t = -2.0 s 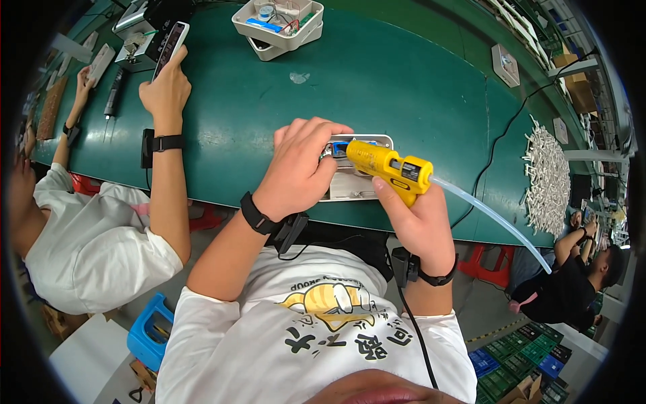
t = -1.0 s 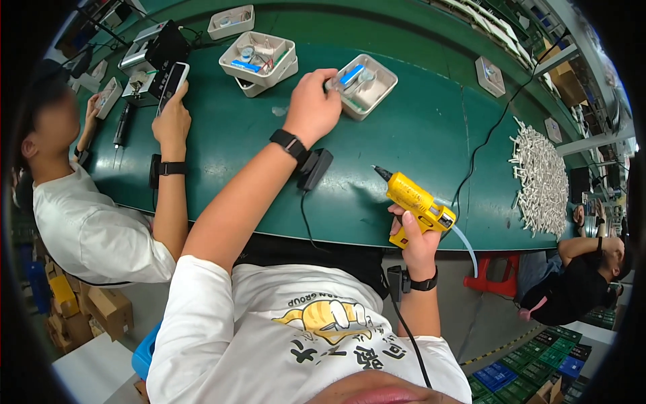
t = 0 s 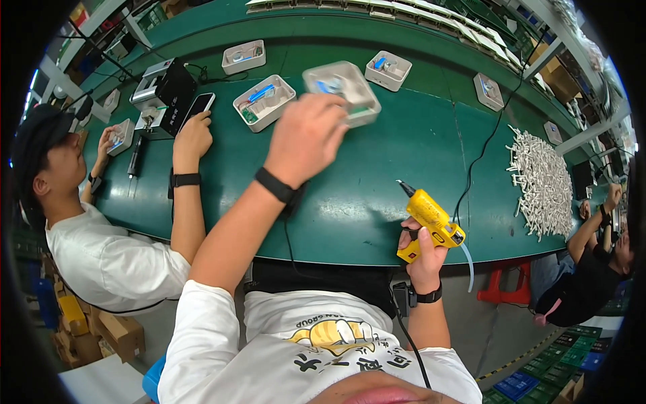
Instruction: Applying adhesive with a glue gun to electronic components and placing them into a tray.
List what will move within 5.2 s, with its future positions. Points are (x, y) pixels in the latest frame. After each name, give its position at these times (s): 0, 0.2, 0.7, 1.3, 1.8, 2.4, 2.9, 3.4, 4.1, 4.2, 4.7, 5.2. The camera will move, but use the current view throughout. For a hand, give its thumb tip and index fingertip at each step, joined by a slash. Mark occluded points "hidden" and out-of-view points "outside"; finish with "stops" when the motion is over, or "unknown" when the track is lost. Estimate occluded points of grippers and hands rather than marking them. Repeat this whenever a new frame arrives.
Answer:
yellow hot glue gun: (432, 219) (442, 217) (445, 215) (444, 213) (430, 220) (370, 214) (413, 217) (414, 220) (415, 219) (419, 219) (416, 225) (381, 221)
white plastic tray with electronics: (342, 94) (388, 111) (380, 163) (348, 211) (347, 222) stops
blue cylindrical battery: (325, 88) (375, 99) (372, 151) (349, 199) (349, 208) (335, 190) (343, 196) (343, 204) (344, 204) (344, 204) (345, 203) (338, 201)
left hand: (341, 125)/(341, 114) (382, 132)/(384, 125) (346, 170)/(354, 166) (341, 231)/(340, 191) (332, 210)/(322, 206) (326, 199)/(318, 200) (338, 207)/(327, 206) (340, 209)/(330, 208) (334, 200)/(335, 193) (333, 201)/(337, 193) (339, 203)/(343, 194) (326, 210)/(341, 192)
right hand: (422, 229)/(415, 222) (435, 227)/(425, 219) (437, 225)/(426, 220) (438, 221)/(426, 217) (423, 233)/(414, 225) (366, 231)/(366, 220) (403, 230)/(402, 221) (406, 232)/(405, 226) (405, 232)/(406, 224) (407, 233)/(407, 226) (403, 240)/(407, 228) (373, 236)/(375, 226)

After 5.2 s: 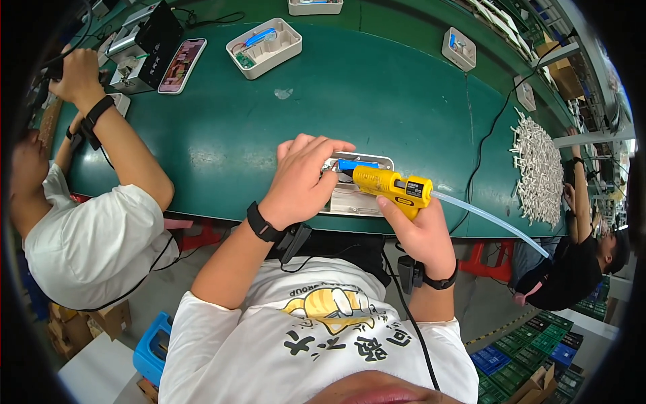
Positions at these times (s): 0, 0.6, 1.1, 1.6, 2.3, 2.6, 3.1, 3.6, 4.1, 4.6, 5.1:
yellow hot glue gun: (391, 186) (420, 180) (464, 192) (456, 187) (462, 190) (460, 188) (458, 190) (405, 199) (368, 189) (413, 196) (412, 203)
white plastic tray with electronics: (356, 185) (349, 178) (410, 63) (470, 46) stops
white plastic tray with electronics: (315, 5) (315, 5) (315, 5) outside (336, 110) (317, 160) (342, 201) stops
blue cylindrical battery: (358, 165) (355, 160) (398, 51) (454, 34) (454, 34) (454, 34) (454, 34) (454, 34) (454, 34) hidden hidden
blue cylindrical battery: hidden hidden hidden (337, 5) (317, 121) (306, 137) (340, 177) (333, 150) (331, 151) (334, 163) (346, 181)
left hand: (330, 170)/(347, 150) (335, 187)/(341, 146) (382, 86)/(364, 46) (327, 19)/(319, 6) (314, 148)/(304, 142) (311, 172)/(308, 124) (322, 189)/(312, 173) (322, 172)/(313, 174) (314, 169)/(308, 171) (319, 178)/(307, 178) (330, 187)/(327, 177)
right hand: (382, 202)/(382, 190) (406, 196)/(403, 185) (458, 198)/(448, 194) (446, 194)/(436, 190) (451, 195)/(440, 193) (451, 194)/(441, 191) (448, 195)/(440, 190) (396, 215)/(390, 200) (362, 209)/(359, 195) (401, 212)/(401, 200) (403, 216)/(401, 207)

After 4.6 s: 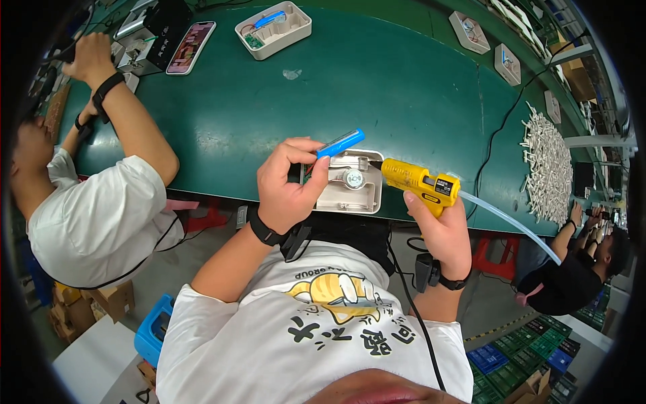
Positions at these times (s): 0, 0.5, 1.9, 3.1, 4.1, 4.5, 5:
yellow hot glue gun: (419, 182) (418, 189) (420, 192) (383, 181) (457, 173) stops
white plastic tray with electronics: (344, 182) (344, 182) (347, 179) (350, 178) (363, 110) (443, 12) (443, 12)
white plastic tray with electronics: (274, 29) (274, 29) (274, 29) (274, 29) (274, 29) (274, 29) (349, 46)
blue cylindrical battery: (340, 144) (357, 161) (356, 154) (340, 155) (360, 92) (434, 4) (434, 4)
blue cylindrical battery: (268, 19) (268, 19) (268, 19) (268, 19) (268, 19) (268, 19) (341, 35)
left hand: (325, 159)/(312, 159) (335, 169)/(332, 158) (335, 160)/(340, 152) (319, 168)/(340, 148) (315, 106)/(322, 95) (332, 56)/(329, 18) (348, 69)/(335, 21)
right hand: (406, 198)/(407, 186) (409, 201)/(407, 193) (411, 210)/(405, 201) (375, 196)/(373, 188) (443, 182)/(430, 178) (450, 183)/(438, 178) (450, 178)/(437, 174)

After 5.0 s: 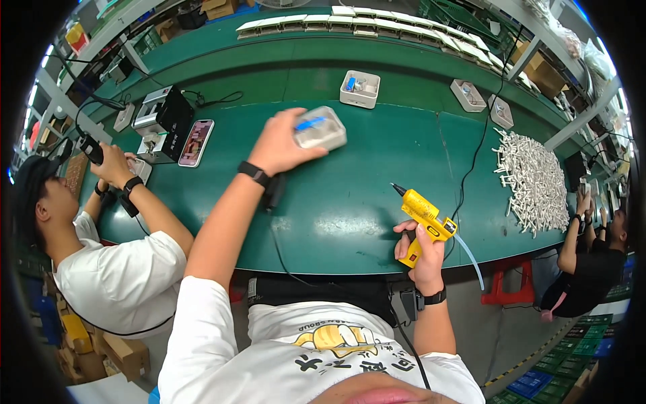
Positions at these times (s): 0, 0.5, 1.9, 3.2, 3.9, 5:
yellow hot glue gun: (426, 216) (425, 221) (350, 234) (387, 236) (384, 227) (374, 237)
white plastic tray with electronics: (317, 131) (355, 120) (327, 244) stops
blue cylindrical battery: (309, 123) (351, 112) (309, 210) (327, 228) (331, 229) (322, 234)
left hand: (319, 152)/(304, 111) (356, 140)/(346, 99) (300, 230)/(292, 229) (315, 236)/(311, 226) (312, 231)/(318, 219) (300, 239)/(315, 220)
right hand: (421, 226)/(410, 226) (418, 231)/(407, 230) (347, 249)/(347, 242) (380, 251)/(381, 247) (375, 241)/(377, 235) (366, 254)/(362, 243)

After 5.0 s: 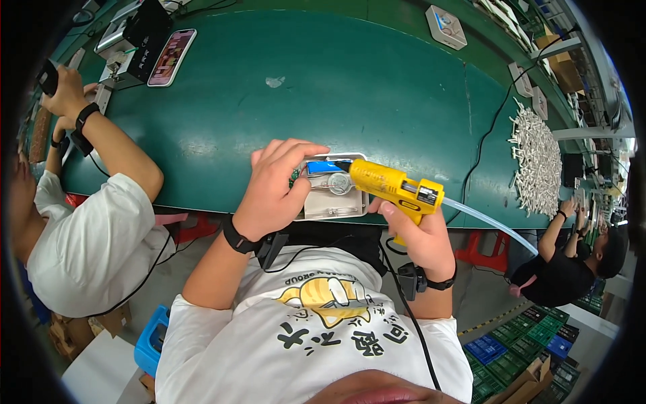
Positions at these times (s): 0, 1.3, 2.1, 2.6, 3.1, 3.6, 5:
yellow hot glue gun: (395, 186) (427, 178) (446, 179) (425, 64) (428, 67) (433, 64) (436, 71)
white plastic tray with electronics: (329, 187) (324, 182) (454, 16) stops
blue cylindrical battery: (324, 168) (326, 160) (442, 7) stops
left hand: (301, 175)/(323, 153) (278, 168)/(302, 150) (321, 48)/(328, 31) (335, 84)/(341, 66) (389, 142)/(382, 135) (374, 123)/(376, 119) (369, 121)/(366, 115)
right hand: (385, 205)/(378, 189) (414, 193)/(400, 183) (438, 193)/(426, 188) (412, 72)/(402, 72) (410, 74)/(404, 71) (410, 72)/(407, 63) (413, 80)/(412, 73)

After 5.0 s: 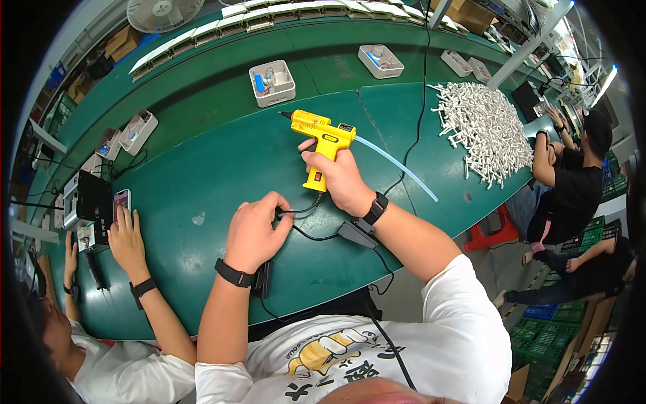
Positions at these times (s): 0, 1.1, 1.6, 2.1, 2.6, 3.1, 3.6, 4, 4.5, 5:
yellow hot glue gun: (322, 131) hidden (313, 132) (324, 131) (322, 129) (326, 129) (325, 128) (339, 205) (339, 263) (329, 260)
white plastic tray with electronics: (137, 131) (137, 131) (137, 131) (137, 131) (156, 120) (205, 221) (259, 286) (259, 305) (261, 299) (270, 295)
left hand: (288, 213)/(283, 210) (284, 212)/(279, 211) (272, 214)/(276, 205) (236, 168)/(243, 163) (155, 144)/(147, 136) (220, 253)/(208, 260) (271, 298)/(246, 263) (265, 326)/(243, 293) (247, 299)/(238, 302) (258, 292)/(247, 287)

